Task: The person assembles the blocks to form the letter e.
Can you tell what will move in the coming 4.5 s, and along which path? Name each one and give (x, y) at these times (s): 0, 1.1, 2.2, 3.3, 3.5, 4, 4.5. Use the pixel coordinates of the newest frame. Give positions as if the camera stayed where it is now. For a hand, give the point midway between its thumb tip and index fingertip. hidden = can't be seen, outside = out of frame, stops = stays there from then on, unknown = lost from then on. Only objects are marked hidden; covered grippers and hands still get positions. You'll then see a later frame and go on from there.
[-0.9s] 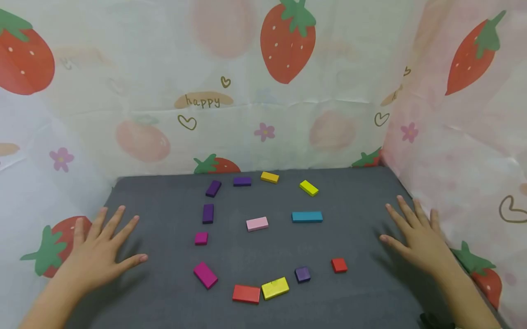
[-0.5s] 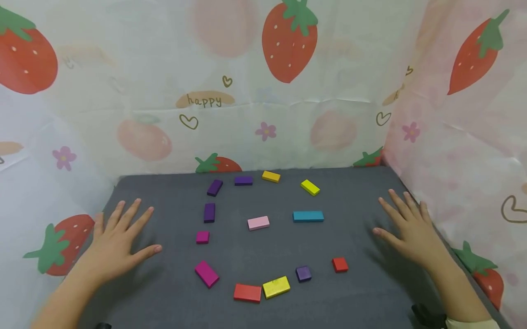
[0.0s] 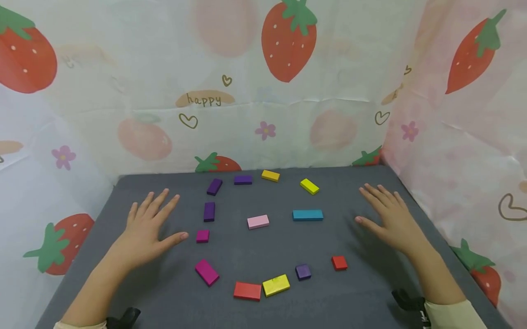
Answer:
long blue block: (307, 215) (307, 215) (307, 215) (301, 215) (301, 215) (301, 215) (291, 213)
left hand: (185, 212) (234, 207) (258, 213) stops
right hand: (347, 202) (311, 198) (296, 207) (294, 211) (293, 211) (294, 211) (284, 209)

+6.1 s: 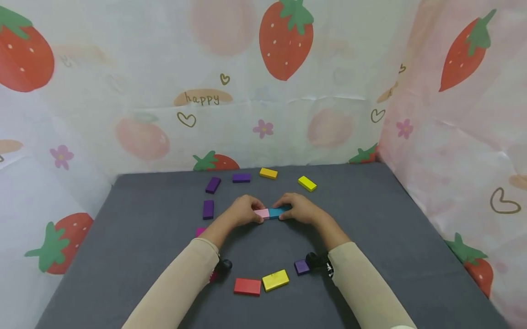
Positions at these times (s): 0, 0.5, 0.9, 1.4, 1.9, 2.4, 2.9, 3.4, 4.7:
right hand: (270, 209) (271, 208) (271, 208) (271, 208) (278, 200) (290, 178) (299, 179) (300, 181) (295, 186)

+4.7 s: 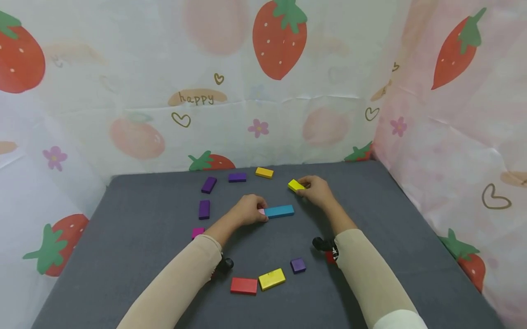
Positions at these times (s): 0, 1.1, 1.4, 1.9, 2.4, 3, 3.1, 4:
bright yellow block: (296, 186) (285, 194) stops
right hand: (291, 185) (280, 192) (280, 193) (280, 193) (280, 193) (281, 194) (281, 194) (281, 190)

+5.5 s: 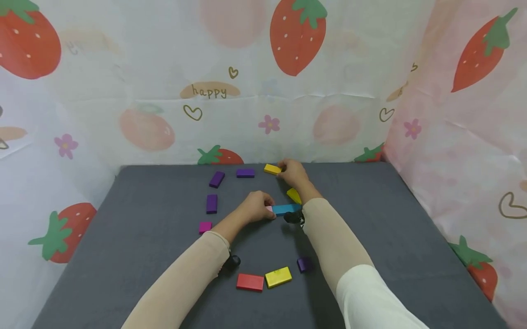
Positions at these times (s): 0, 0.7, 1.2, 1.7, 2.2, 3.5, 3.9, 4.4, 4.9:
orange-yellow block: (273, 170) (271, 167) (273, 177) (273, 187) (272, 188) (276, 187) stops
right hand: (272, 169) (272, 167) (273, 176) (273, 184) (270, 185) (272, 184) stops

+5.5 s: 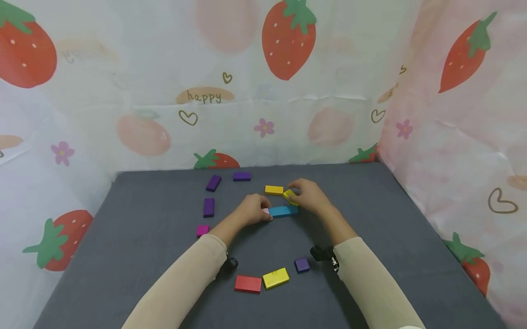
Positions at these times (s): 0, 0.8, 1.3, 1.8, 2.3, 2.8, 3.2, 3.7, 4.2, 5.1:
left hand: (266, 211) (267, 210) (268, 207) (258, 192) (249, 177) (242, 173) (240, 172) (238, 172) (238, 172) (239, 177)

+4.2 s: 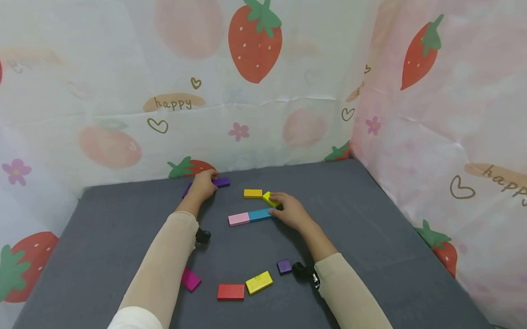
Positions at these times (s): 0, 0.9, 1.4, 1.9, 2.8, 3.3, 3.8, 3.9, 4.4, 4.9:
purple rectangular block: (221, 183) (221, 186) (229, 195) (233, 196) stops
left hand: (216, 179) (218, 183) (225, 191) (229, 194) stops

